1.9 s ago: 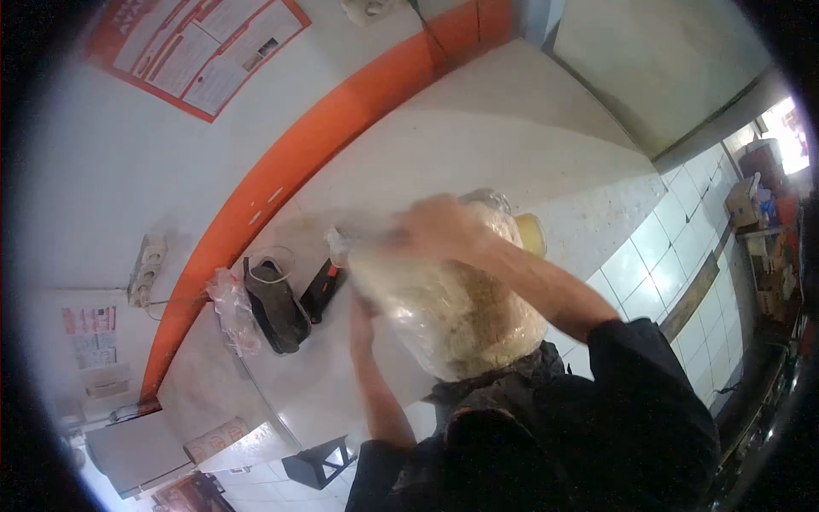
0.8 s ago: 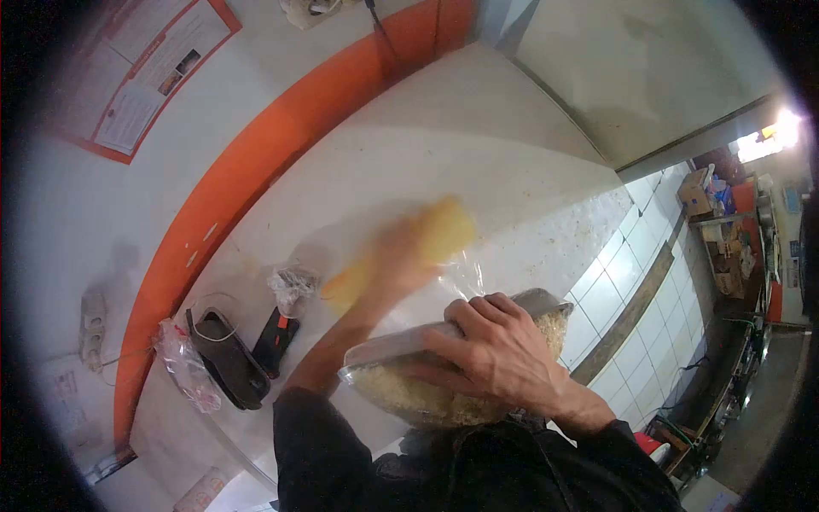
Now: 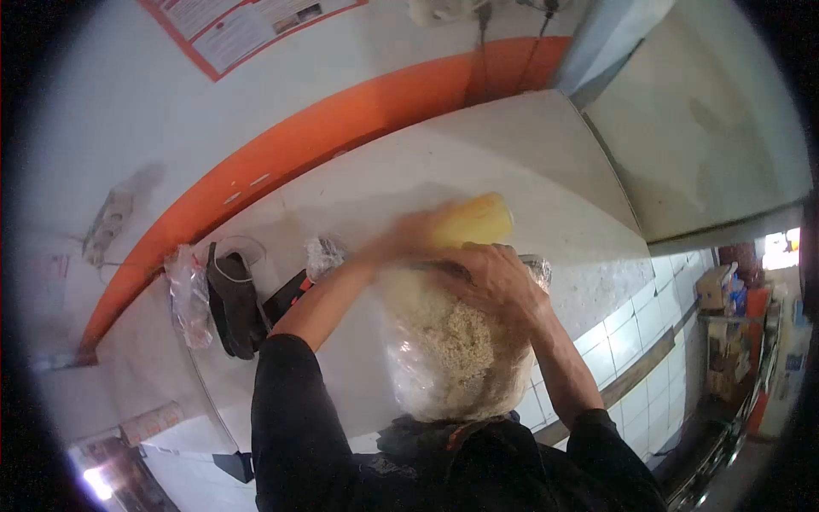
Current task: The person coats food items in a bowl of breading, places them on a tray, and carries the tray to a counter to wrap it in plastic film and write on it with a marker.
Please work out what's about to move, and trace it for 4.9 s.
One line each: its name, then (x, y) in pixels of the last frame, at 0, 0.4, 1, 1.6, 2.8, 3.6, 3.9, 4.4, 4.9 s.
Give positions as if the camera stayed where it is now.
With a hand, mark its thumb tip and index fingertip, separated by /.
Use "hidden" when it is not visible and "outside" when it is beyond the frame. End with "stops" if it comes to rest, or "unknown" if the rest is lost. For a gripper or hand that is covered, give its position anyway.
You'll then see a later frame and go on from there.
film-wrapped tray of breaded food: (461, 335) (456, 335) (459, 334) (455, 325) (455, 325) (455, 325) (457, 324) (455, 319) (449, 312)
yellow roll of plastic film: (454, 228) (448, 228) (435, 191) (442, 183) (469, 423) (467, 419) (462, 419) (499, 417) (488, 465)
left hand: (461, 246)/(462, 198) (455, 255)/(448, 207) (437, 215)/(450, 164) (408, 174)/(382, 148) (394, 433)/(399, 425) (414, 424)/(411, 421) (408, 420)/(397, 413) (460, 451)/(455, 443) (483, 491)/(479, 492)
right hand: (442, 273)/(441, 250) (434, 277)/(432, 251) (444, 267)/(458, 258) (491, 182)/(502, 178) (535, 425)/(529, 410) (456, 444)/(452, 433) (410, 412)/(374, 406) (406, 410)/(381, 410) (539, 392)/(514, 406)

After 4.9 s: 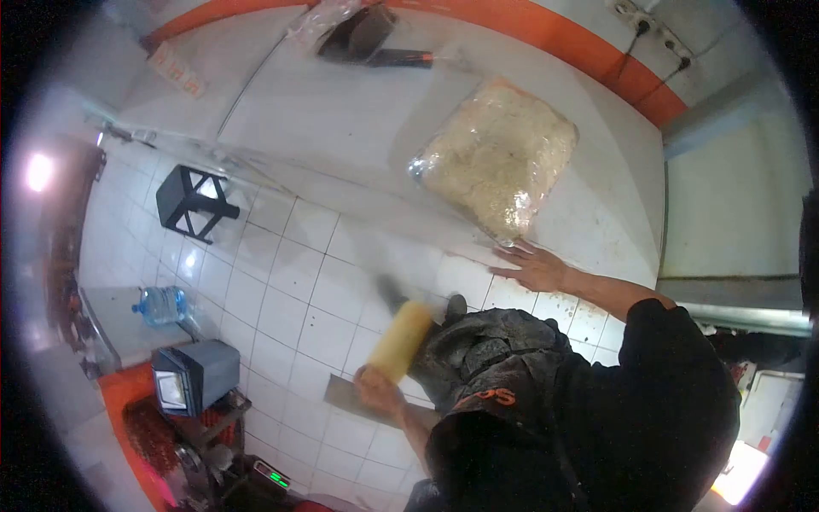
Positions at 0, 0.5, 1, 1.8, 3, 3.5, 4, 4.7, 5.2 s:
yellow roll of plastic film: (397, 346) (286, 379) (277, 161) (364, 88) (352, 81) stops
left hand: (372, 362)/(364, 363) (252, 383)/(246, 391) (246, 104)/(231, 105) (395, 14)/(384, 4) (458, 274)/(461, 251) (460, 261)/(467, 247) (455, 253)/(461, 241) (463, 251)/(469, 240) (468, 257)/(472, 245)
right hand: (519, 277)/(492, 265) (530, 184)/(552, 171) (467, 188)/(468, 152) (505, 125)/(513, 116) (443, 277)/(443, 270) (459, 258)/(453, 258) (465, 250)/(454, 249) (476, 245)/(462, 242) (488, 254)/(473, 248)

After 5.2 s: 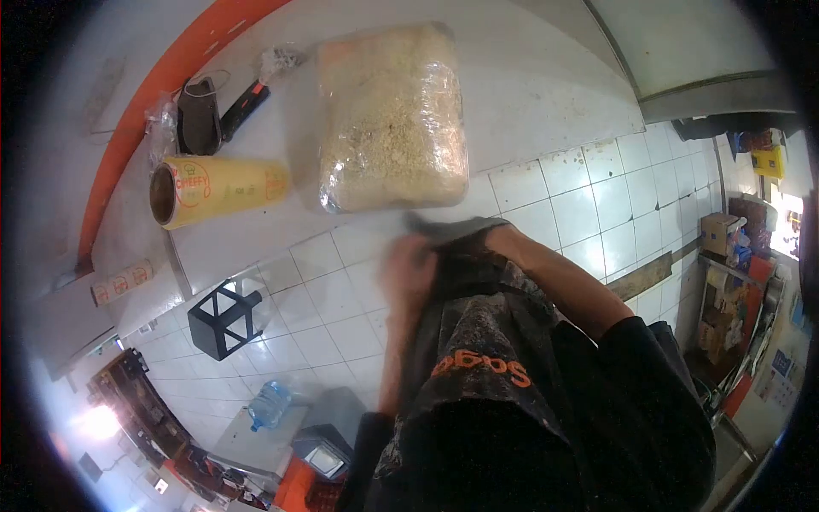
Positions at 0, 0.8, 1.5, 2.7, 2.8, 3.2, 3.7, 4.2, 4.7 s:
left hand: (426, 250)/(421, 239) (449, 264)/(441, 248) (424, 264)/(422, 254) (440, 261)/(441, 257) (441, 253)/(444, 248) (438, 259)/(429, 249) (451, 249)/(443, 238) (462, 264)/(454, 231) (380, 220)/(411, 188)
right hand: (442, 233)/(428, 231) (459, 236)/(437, 229) (449, 258)/(443, 246) (471, 274)/(473, 271) (472, 282)/(471, 279) (430, 246)/(430, 241) (448, 253)/(451, 251) (495, 280)/(486, 254) (436, 255)/(428, 230)

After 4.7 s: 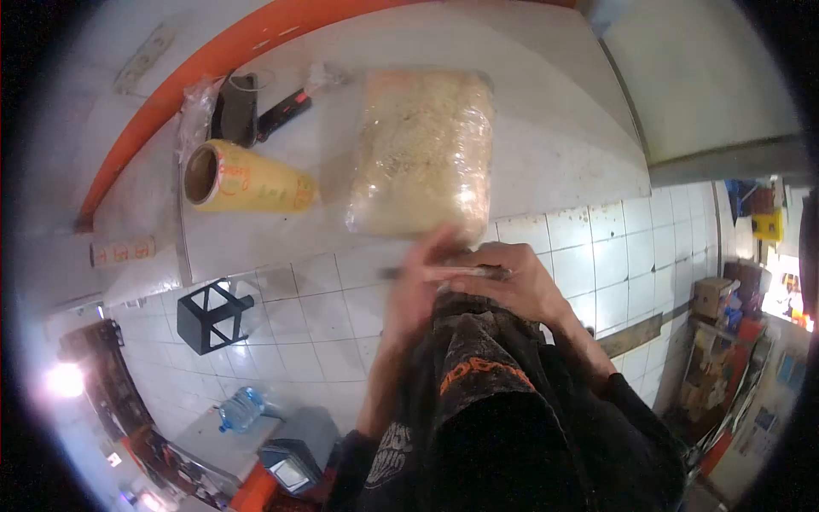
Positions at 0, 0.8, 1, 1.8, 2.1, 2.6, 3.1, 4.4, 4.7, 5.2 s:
film-wrapped tray of breaded food: (422, 154) (416, 155) (420, 160) (445, 143) (431, 142) stops
white marker: (463, 271) (457, 63) (471, 69) (500, 134) (500, 109) (485, 88) (480, 90) (489, 82) (481, 83) (492, 84)
left hand: (418, 245)/(444, 222) (370, 217)/(362, 231) (367, 200)/(351, 220) (478, 179)/(466, 175) (469, 191)/(467, 201) (410, 185)/(425, 190) (404, 193)/(420, 199) stops
right hand: (460, 284)/(455, 261) (438, 61)/(434, 54) (453, 65)/(451, 60) (468, 132)/(476, 148) (479, 117)/(482, 125) (451, 98)/(463, 102) (443, 100)/(458, 105) (455, 94)/(468, 99) (453, 94)/(468, 100) (461, 96)/(472, 96)

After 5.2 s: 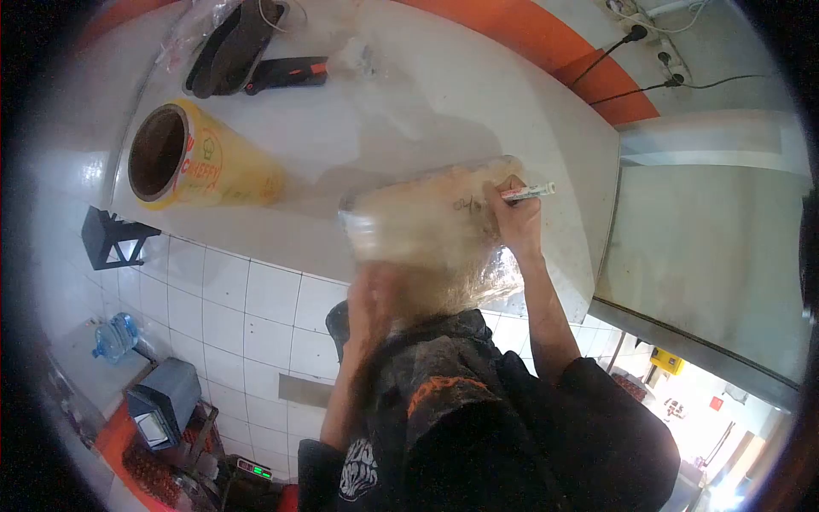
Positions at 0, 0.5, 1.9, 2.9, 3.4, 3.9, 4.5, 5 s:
white marker: (525, 193) (549, 200) (500, 266) (508, 257) (515, 257) (521, 248) (536, 250) (534, 274)
left hand: (383, 264)/(390, 272) (391, 265)/(391, 267) (404, 271)/(393, 260) stops
right hand: (489, 187)/(497, 190) (515, 180)/(518, 190) (464, 244)/(475, 244) (478, 238)/(486, 239) (484, 235)/(492, 237) (490, 227)/(497, 231) (512, 228)/(516, 228) (512, 248)/(517, 249)

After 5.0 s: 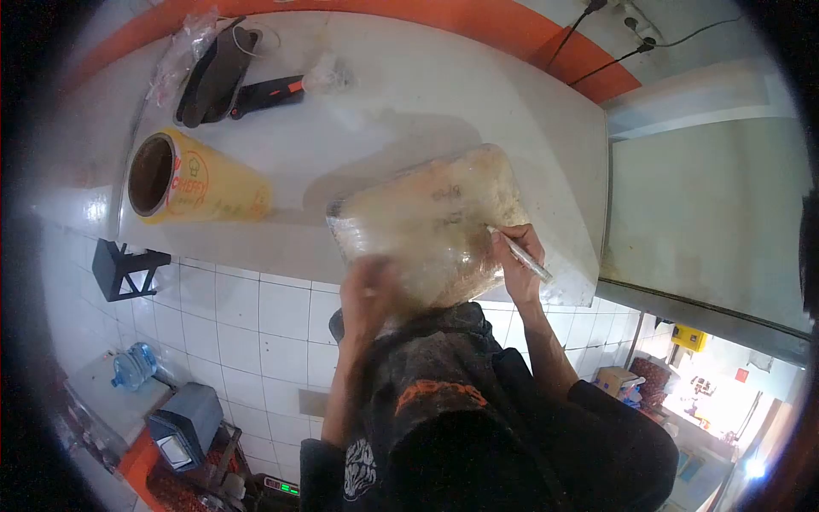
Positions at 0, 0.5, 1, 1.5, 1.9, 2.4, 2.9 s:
white marker: (523, 255) (526, 251) (527, 247) (530, 237) (538, 247) (537, 232) (548, 264)
left hand: (392, 263)/(382, 257) (392, 264)/(383, 257) (393, 262)/(385, 256) (393, 264)/(384, 256) (392, 263)/(384, 257) (392, 264)/(384, 257) (410, 276)/(408, 262)
right hand: (497, 231)/(502, 231) (499, 228)/(504, 228) (502, 225)/(508, 228) (503, 215)/(507, 218) (511, 226)/(515, 234) (511, 210)/(514, 220) (514, 237)/(519, 250)

